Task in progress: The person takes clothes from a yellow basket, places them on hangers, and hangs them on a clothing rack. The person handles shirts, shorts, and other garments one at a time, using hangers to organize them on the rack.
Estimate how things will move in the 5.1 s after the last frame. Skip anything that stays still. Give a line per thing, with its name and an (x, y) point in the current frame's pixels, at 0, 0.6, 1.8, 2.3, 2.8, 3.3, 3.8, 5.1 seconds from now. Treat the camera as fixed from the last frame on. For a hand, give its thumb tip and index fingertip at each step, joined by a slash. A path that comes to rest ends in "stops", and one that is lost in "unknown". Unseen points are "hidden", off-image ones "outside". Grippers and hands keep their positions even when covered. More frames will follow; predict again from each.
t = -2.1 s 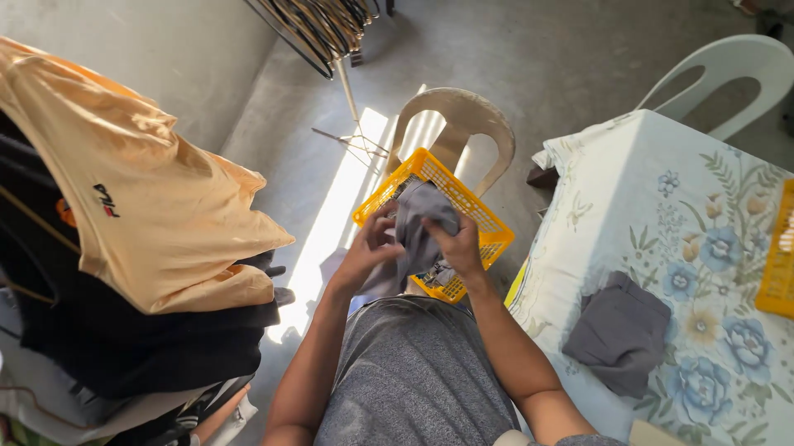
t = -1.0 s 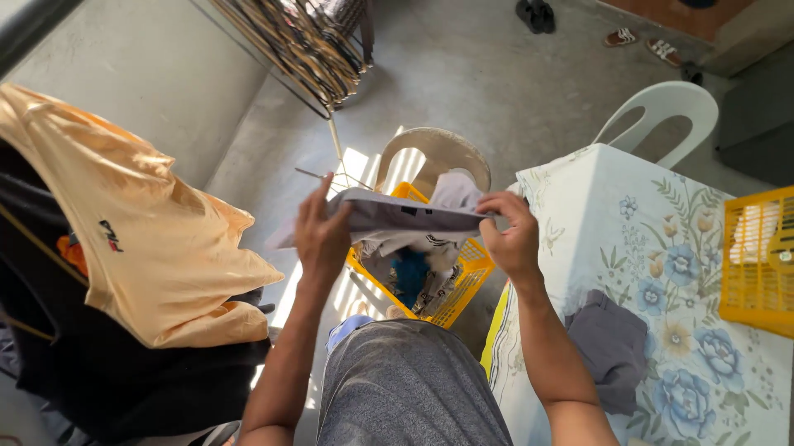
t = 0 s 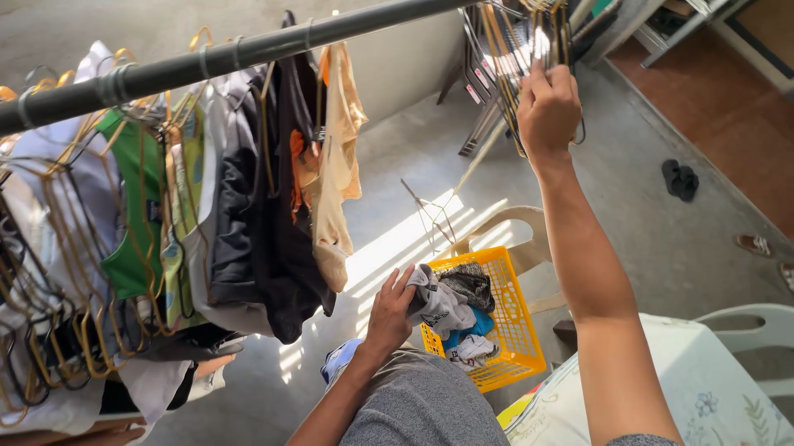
grey T-shirt: (434, 301) (467, 297) (483, 328) (494, 284) (562, 294) (538, 330) (506, 286) (363, 176)
black wire hanger: hidden (512, 294) (553, 431) (510, 369) (640, 354) (623, 379) (644, 325) hidden
left hand: (401, 309)/(415, 287) (456, 293)/(474, 269) (509, 350)/(540, 332) (522, 349)/(547, 345) (517, 375)/(538, 321) (537, 317)/(527, 252) (419, 201)/(416, 192) (429, 314)/(427, 290)
right hand: (526, 78)/(536, 57) (526, 336)/(532, 321) (523, 365)/(517, 358) (523, 334)/(526, 322) (630, 335)/(631, 329) (615, 370)/(619, 363) (666, 349)/(663, 333) (426, 180)/(416, 164)

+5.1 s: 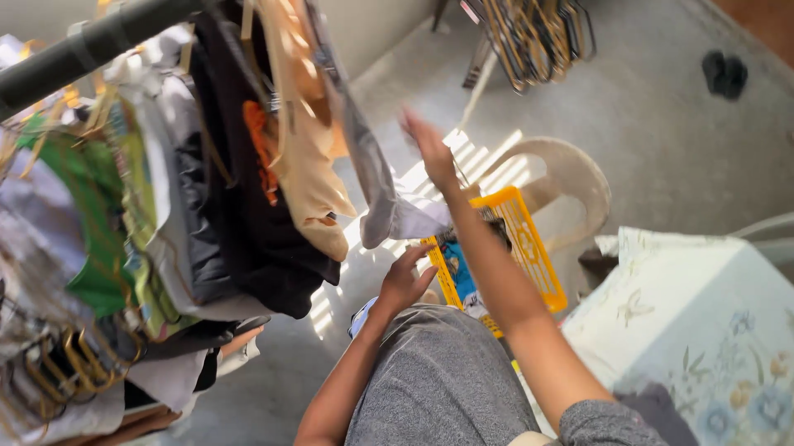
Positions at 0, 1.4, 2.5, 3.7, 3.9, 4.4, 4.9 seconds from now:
light grey shirt with lettering: hidden (515, 287) (511, 267) (484, 254) (499, 233) (513, 226) (519, 205)
left hand: (436, 269)/(432, 246) (448, 309)/(442, 297) (530, 266)/(534, 259) (451, 251)/(468, 243) (455, 232)/(455, 223) (498, 198)/(501, 187) (472, 209)/(488, 199)
right hand: (419, 128)/(409, 113) (503, 285)/(499, 283) (564, 266)/(565, 253) (529, 244)/(524, 240) (530, 243)/(524, 244) (557, 217)/(541, 194) (553, 187)/(545, 178)

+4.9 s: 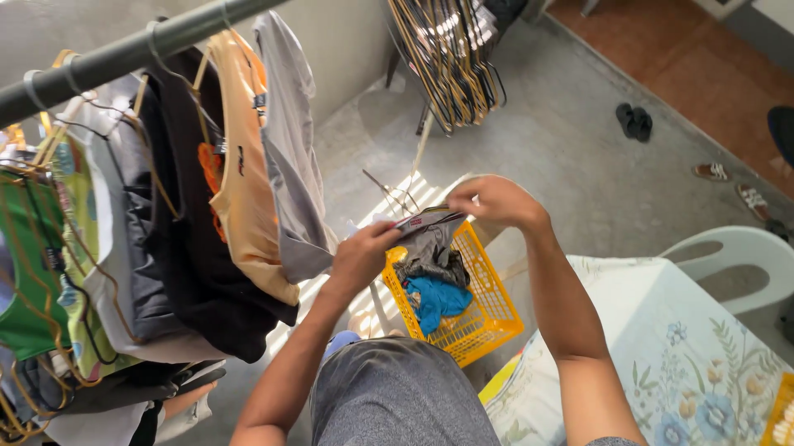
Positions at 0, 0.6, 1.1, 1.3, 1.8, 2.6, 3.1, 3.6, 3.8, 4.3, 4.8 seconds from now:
light grey shirt with lettering: (428, 235) (385, 291) (378, 252) (388, 283) (414, 273) (415, 271) (406, 278) (355, 160) (315, 119) (313, 136) (313, 136)
black wire hanger: hidden hidden (464, 238) (494, 295) (465, 329) (500, 303) (447, 230) (380, 123) (345, 96) hidden hidden
left hand: (386, 243)/(399, 232) (367, 277)/(375, 245) (321, 255)/(340, 225) (351, 265)/(369, 252) (442, 251)/(460, 260) (413, 294)/(413, 291) (376, 318)/(370, 306) (347, 323)/(340, 304) (338, 324)/(333, 304) (335, 343)/(331, 326) (373, 360)/(367, 344)
right hand: (454, 216)/(448, 208) (428, 74)/(431, 66) (482, 285)/(481, 281) (481, 328)/(479, 325) (466, 335)/(460, 334) (487, 325)/(483, 319) (478, 298)/(476, 294) (408, 188)/(409, 183) (356, 137)/(357, 128) (370, 275)/(369, 267) (425, 337)/(427, 326)

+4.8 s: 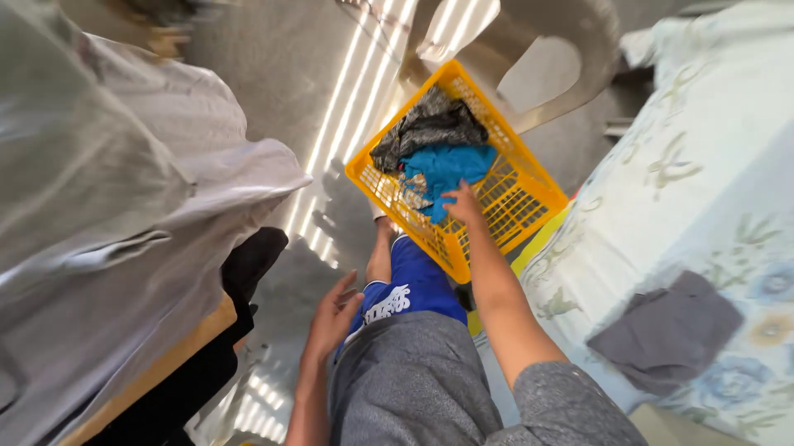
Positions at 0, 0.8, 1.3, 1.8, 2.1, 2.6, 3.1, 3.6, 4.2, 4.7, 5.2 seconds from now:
blue T-shirt with gold print: (444, 173) (497, 254) (548, 374) (431, 302) (406, 266) (287, 222) (312, 258) (328, 226) (378, 230) (410, 227) (410, 213)
gold wire hanger: hidden hidden hidden hidden hidden hidden hidden (353, 270) (434, 302) (478, 307) (500, 284)
left hand: (361, 297)/(354, 273) (430, 254)/(409, 185) (496, 372)/(545, 324) (493, 323)/(497, 295) (313, 255)/(299, 262) (349, 269)/(352, 252) (274, 283)/(270, 261) (303, 240)/(307, 222) (412, 288)/(438, 277) (454, 313)/(494, 314) (435, 283)/(441, 268)
right hand: (441, 205)/(442, 190) (556, 338)/(552, 330) outside (506, 336)/(506, 296) (519, 262)/(511, 247) (99, 8)/outside outside (362, 268)/(366, 233) (429, 306)/(433, 294) (470, 294)/(468, 283) (456, 271)/(450, 262)

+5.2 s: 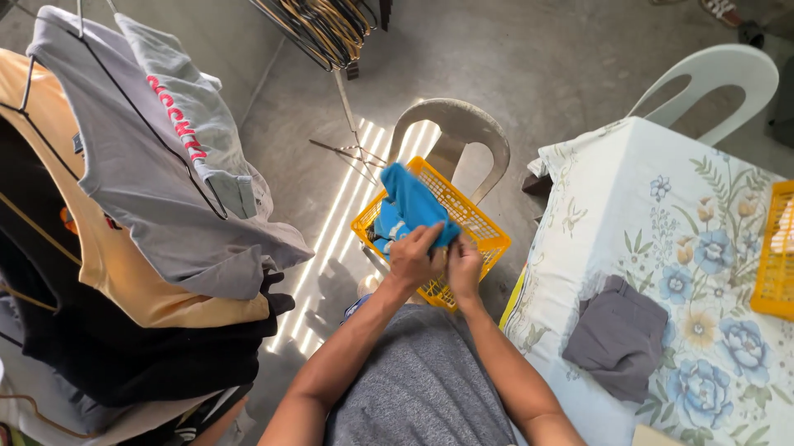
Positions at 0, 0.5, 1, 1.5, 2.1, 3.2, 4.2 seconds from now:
blue T-shirt with gold print: (412, 211) (457, 177) (425, 191) (329, 199) (152, 163) (206, 115) (206, 115)
dark grey patterned shirt: (396, 196) (396, 196) (396, 196) (396, 196) (396, 196) (396, 196) (406, 210)
gold wire hanger: (484, 229) (498, 187) (516, 180) (314, 137) (42, 93) hidden hidden
left hand: (435, 244)/(439, 221) (441, 283)/(427, 232) (305, 127)/(310, 128) (123, 146)/(118, 152) (281, 253)/(256, 238) (378, 278)/(379, 275) (388, 232)/(391, 228)
right hand: (451, 239)/(445, 236) (493, 180)/(485, 183) (508, 189)/(502, 183) (316, 119)/(298, 108) (10, 18)/(6, 8) (419, 247)/(420, 233) (489, 246)/(475, 236)

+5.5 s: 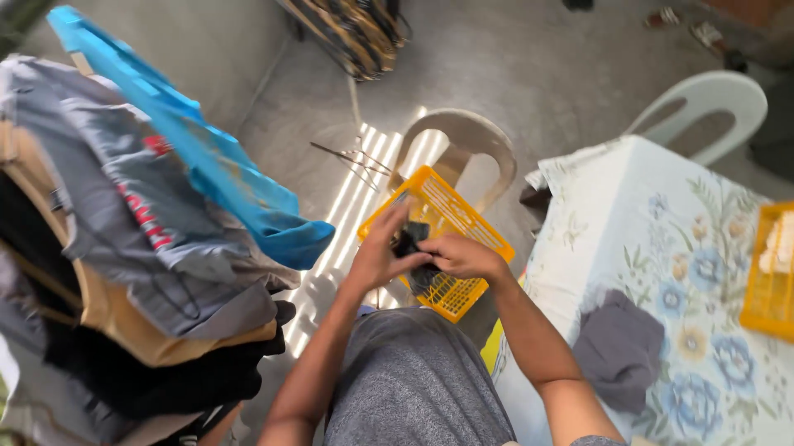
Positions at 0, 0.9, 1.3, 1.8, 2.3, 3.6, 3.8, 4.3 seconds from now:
dark grey patterned shirt: (416, 254) (382, 205) (361, 252) (347, 229) (356, 229) (387, 231) (417, 219) (478, 213)
dark wire hanger: hidden hidden outside (381, 142) (432, 258) (460, 265) (452, 264) (518, 173)
left hand: (423, 250)/(395, 193) (362, 237)/(377, 220) (307, 251)/(319, 230) (307, 241)/(318, 220) (323, 224)/(343, 202) (428, 265)/(455, 250) (412, 237)/(397, 207) (422, 288)/(421, 229)
right hand: (425, 257)/(421, 254) (318, 45)/(317, 22) outside (367, 124)/(370, 116) (445, 264)/(446, 258) (432, 250)/(428, 250) (459, 230)/(462, 236) (523, 197)/(520, 211)

